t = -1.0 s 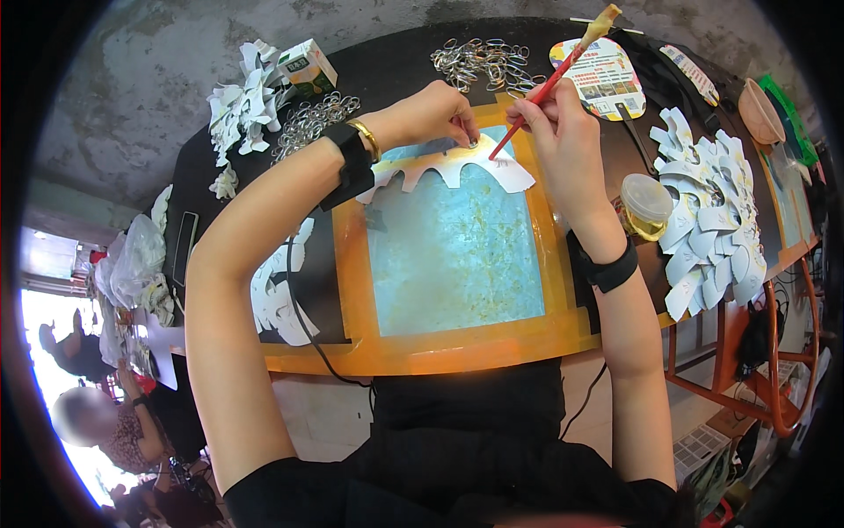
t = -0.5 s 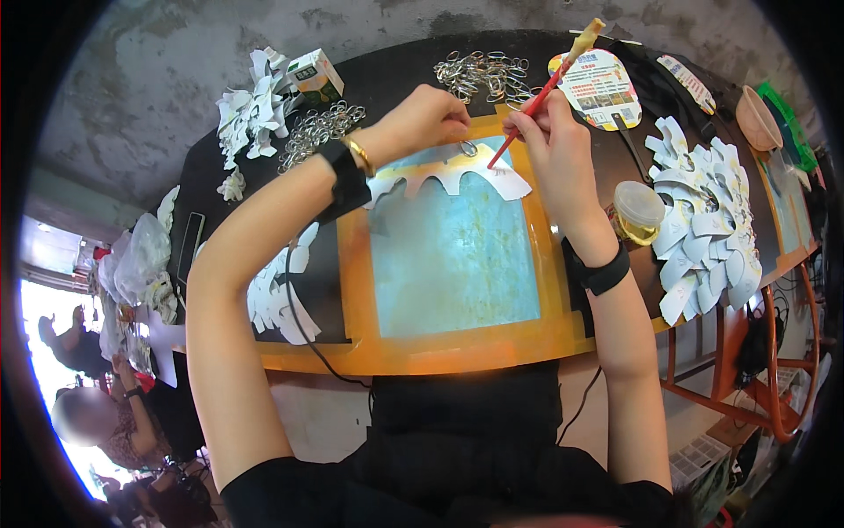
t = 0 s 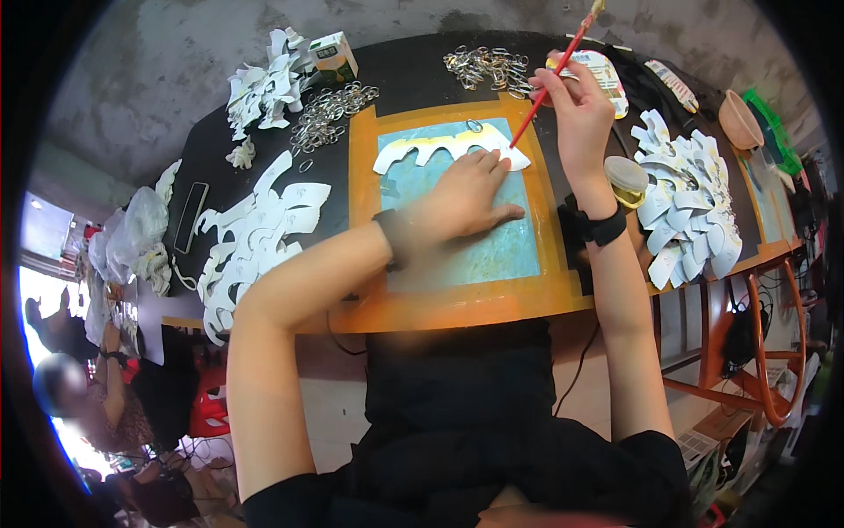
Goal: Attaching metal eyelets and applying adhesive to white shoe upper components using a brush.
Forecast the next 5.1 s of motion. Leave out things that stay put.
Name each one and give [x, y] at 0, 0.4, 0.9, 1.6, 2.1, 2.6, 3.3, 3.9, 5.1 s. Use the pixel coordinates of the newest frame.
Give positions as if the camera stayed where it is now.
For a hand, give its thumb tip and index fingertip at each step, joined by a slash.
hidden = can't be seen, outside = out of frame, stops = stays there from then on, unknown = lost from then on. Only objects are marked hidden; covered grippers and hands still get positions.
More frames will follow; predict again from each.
red-handled glue brush: [557, 71] [610, 80] [555, 153] [557, 154] [557, 146] [558, 146] [558, 146] [577, 139] [599, 119]
left hand: [515, 213]/[503, 165] [523, 215]/[506, 158] [523, 214]/[507, 156] [522, 216]/[507, 157] [522, 217]/[507, 157] [521, 216]/[507, 157] [521, 215]/[506, 157] [520, 216]/[505, 158] [504, 250]/[507, 174]
right hand: [539, 73]/[545, 60] [569, 90]/[548, 86] [537, 139]/[541, 152] [531, 144]/[538, 149] [532, 139]/[541, 145] [533, 138]/[541, 147] [534, 138]/[540, 148] [555, 131]/[550, 134] [624, 164]/[593, 163]

